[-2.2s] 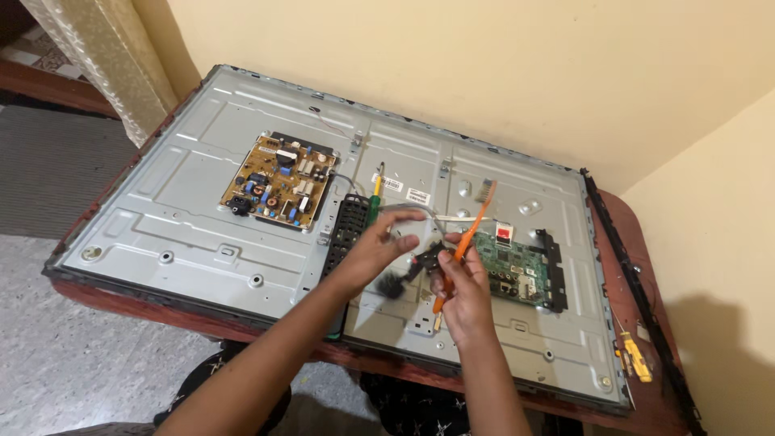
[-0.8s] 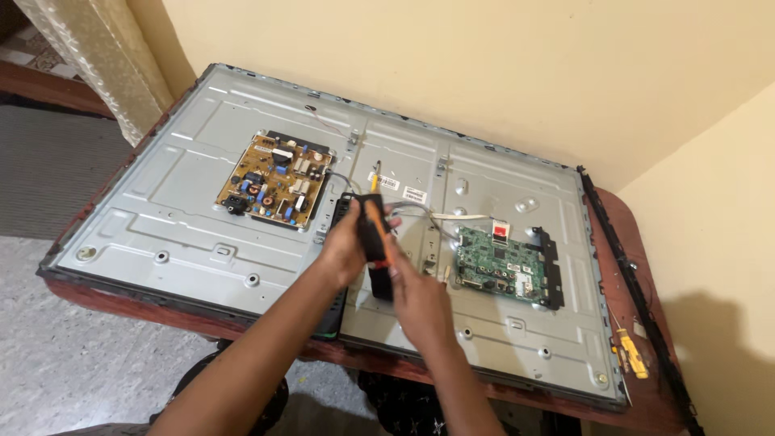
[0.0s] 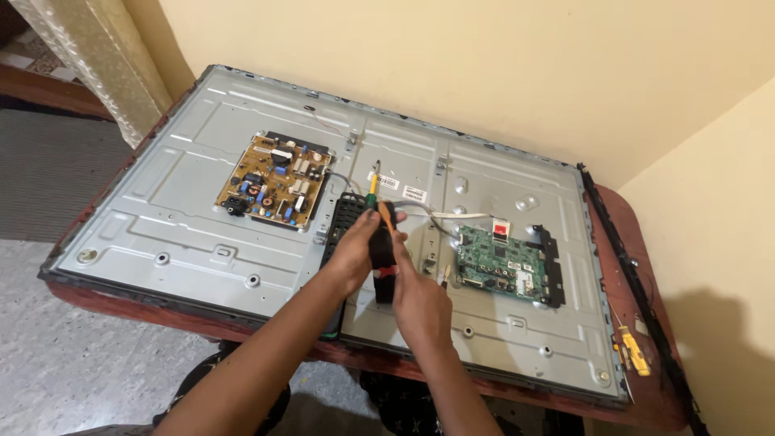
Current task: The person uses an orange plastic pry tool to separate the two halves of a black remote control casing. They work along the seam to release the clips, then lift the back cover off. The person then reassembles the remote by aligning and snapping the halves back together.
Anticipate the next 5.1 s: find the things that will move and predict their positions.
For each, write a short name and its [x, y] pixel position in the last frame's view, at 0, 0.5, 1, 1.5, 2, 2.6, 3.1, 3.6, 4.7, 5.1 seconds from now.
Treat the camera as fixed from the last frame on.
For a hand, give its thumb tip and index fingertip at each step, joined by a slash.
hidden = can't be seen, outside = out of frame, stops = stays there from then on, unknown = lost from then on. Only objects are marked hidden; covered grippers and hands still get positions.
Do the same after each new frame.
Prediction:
orange toothbrush: [391, 233] [384, 247] [399, 232] [383, 244] [379, 254] [392, 231] [395, 232] [407, 232] [365, 259] [385, 248]
black rubber remote keypad: [383, 254] [376, 259] [386, 262] [374, 259] [370, 262] [380, 259] [380, 256] [387, 256] [364, 236] [371, 241]
left hand: [373, 213]/[390, 208] [365, 217]/[378, 213] [375, 220]/[397, 220] [364, 212]/[386, 209] [358, 213]/[382, 217] [375, 217]/[390, 213] [369, 216]/[383, 213] [376, 212]/[390, 217] [333, 199]/[355, 196] [364, 211]/[380, 204]
right hand: [398, 272]/[399, 232] [393, 285]/[388, 250] [404, 270]/[405, 233] [389, 283]/[389, 245] [387, 282]/[384, 245] [397, 269]/[397, 234] [395, 269]/[397, 233] [407, 268]/[411, 231] [376, 286]/[371, 249] [391, 274]/[388, 238]

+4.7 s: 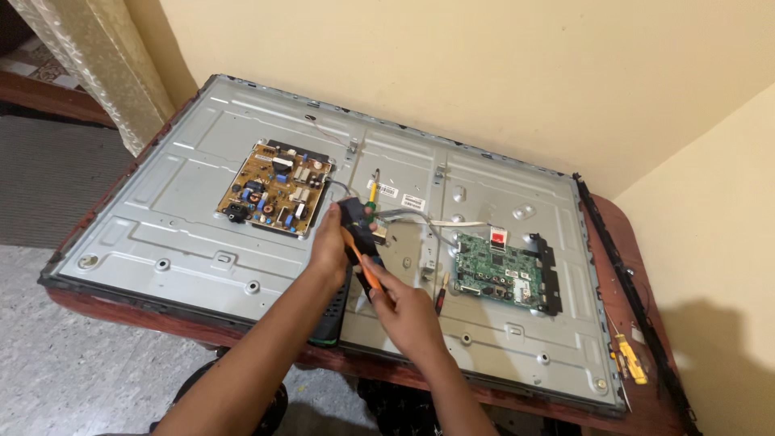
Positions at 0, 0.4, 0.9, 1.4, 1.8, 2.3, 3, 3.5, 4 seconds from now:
orange toothbrush: [363, 265] [384, 254] [376, 265] [394, 247] [383, 267] [396, 244] [378, 263] [404, 245] [405, 248]
black rubber remote keypad: [363, 242] [370, 247] [370, 231] [381, 241] [369, 228] [382, 238] [379, 232] [388, 256] [385, 248]
left hand: [332, 206]/[354, 202] [363, 217]/[378, 211] [349, 206]/[362, 198] [371, 214]/[384, 204] [350, 207]/[360, 195] [372, 214]/[389, 212] [353, 205]/[376, 204] [380, 225]/[391, 214] [369, 216]/[390, 213]
right hand: [374, 292]/[369, 255] [390, 280]/[386, 244] [380, 289]/[376, 250] [394, 274]/[397, 236] [389, 288]/[382, 252] [396, 269]/[400, 234] [378, 283]/[375, 246] [407, 269]/[408, 233] [410, 273]/[409, 239]

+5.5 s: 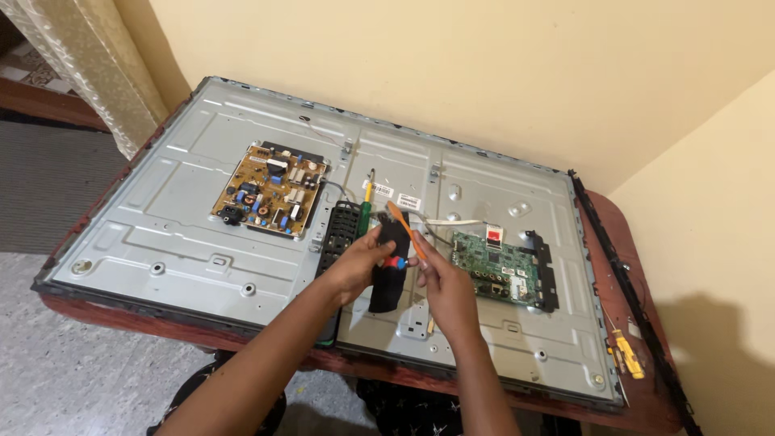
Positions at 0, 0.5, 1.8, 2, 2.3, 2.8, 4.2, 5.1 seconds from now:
orange toothbrush: [414, 242] [405, 259] [406, 257] [408, 260] [412, 244] [406, 254] [404, 256] [392, 267]
black rubber remote keypad: [391, 260] [378, 249] [375, 242] [378, 243] [391, 248] [373, 240] [371, 230] [367, 223]
left hand: [394, 242]/[400, 226] [364, 222]/[381, 213] [370, 236]/[378, 210] [364, 242]/[376, 210] [385, 258]/[394, 214] [362, 221]/[374, 209] [357, 208]/[388, 208] [340, 203]/[385, 200]
right hand: [421, 262]/[416, 227] [419, 277]/[406, 249] [418, 275]/[407, 247] [419, 277]/[407, 251] [421, 266]/[414, 235] [416, 275]/[405, 244] [416, 280]/[405, 247] [407, 281]/[395, 258]

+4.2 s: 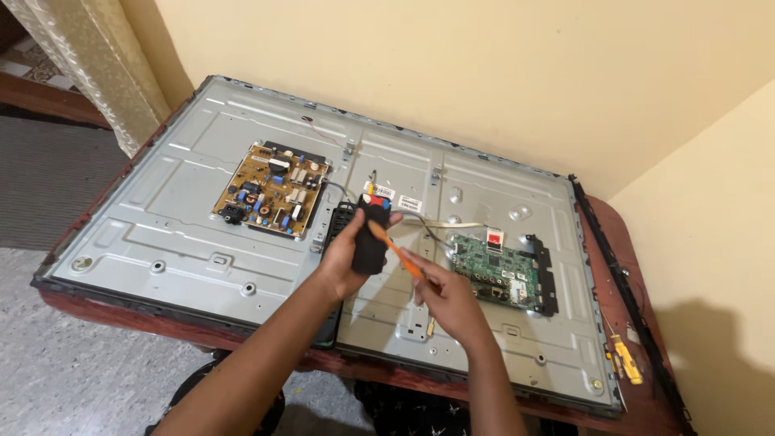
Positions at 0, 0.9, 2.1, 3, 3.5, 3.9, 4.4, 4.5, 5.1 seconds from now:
orange toothbrush: [404, 259] [391, 269] [388, 250] [365, 277] [420, 259] [398, 271] [380, 304] stops
black rubber remote keypad: [371, 233] [367, 225] [371, 227] [333, 206] [334, 207] [389, 219] [387, 237] [389, 241] [407, 298]
left hand: [357, 210]/[388, 211] [340, 205]/[385, 202] [351, 205]/[386, 205] [305, 189]/[349, 181] [311, 184]/[345, 181] [386, 254]/[388, 238] [395, 257]/[408, 215] [397, 260]/[411, 215] [394, 255]/[398, 237]
right hand: [416, 282]/[405, 249] [407, 284]/[394, 261] [392, 275]/[397, 236] [385, 303]/[370, 267] [427, 277]/[424, 243] [405, 292]/[399, 267] [420, 281]/[424, 266] [434, 271]/[438, 251] [402, 280]/[398, 270]

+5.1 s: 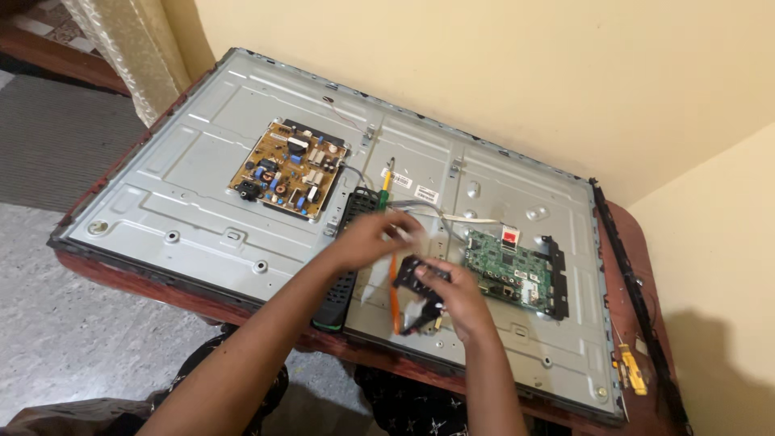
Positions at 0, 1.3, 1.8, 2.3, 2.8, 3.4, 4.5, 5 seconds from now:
black rubber remote keypad: [421, 291] [444, 260] [449, 257] [481, 251] [442, 271] [430, 265] [427, 261] [427, 274]
black remote front cover with button holes: [343, 283] [364, 238] [460, 247] [468, 281] [442, 286] [427, 286] stops
left hand: [414, 247]/[419, 229] [371, 258]/[354, 199] [450, 284]/[442, 221] [466, 263]/[462, 225] [428, 222]/[444, 235] [421, 219]/[434, 230] [417, 214]/[429, 224] [435, 231]/[438, 234]
right hand: [419, 273]/[415, 263] [446, 260]/[463, 225] [476, 248]/[481, 231] [478, 249]/[500, 228] [453, 248]/[468, 225] [451, 247]/[457, 230] [439, 255]/[458, 222] [448, 247]/[453, 235]

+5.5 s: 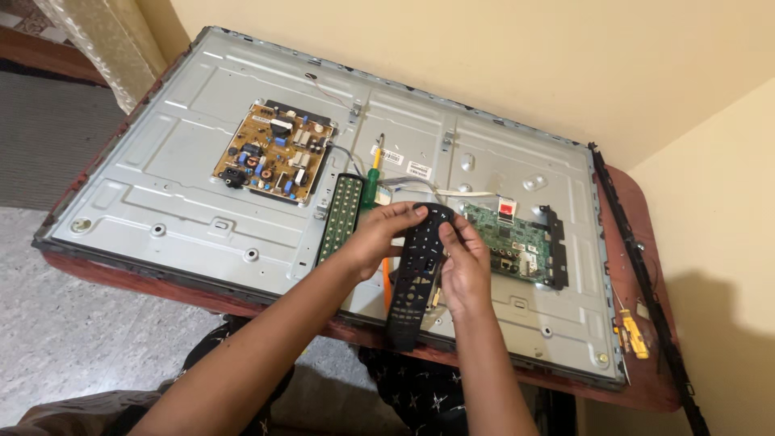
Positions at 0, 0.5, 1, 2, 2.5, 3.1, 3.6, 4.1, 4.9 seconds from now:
black rubber remote keypad: [419, 258] [419, 258] [416, 263] [378, 237] [362, 210] [358, 247] [412, 234] [415, 254] [412, 246]
black remote front cover with button holes: [415, 275] [415, 275] [413, 276] [380, 249] [366, 216] [356, 249] [411, 237] [414, 263] [410, 251]
left hand: [420, 211]/[428, 216] [419, 210]/[429, 212] [420, 211]/[424, 216] [358, 166]/[365, 170] [328, 162]/[354, 179] [312, 142]/[338, 180] [405, 221]/[404, 194] [413, 240]/[415, 209] [411, 237]/[410, 197]
right hand: [446, 227]/[445, 217] [444, 227]/[442, 216] [446, 225]/[444, 213] [374, 250]/[375, 230] [385, 243]/[384, 218] [367, 256]/[361, 253] [414, 234]/[412, 228] [424, 233]/[421, 226] [413, 243]/[425, 212]

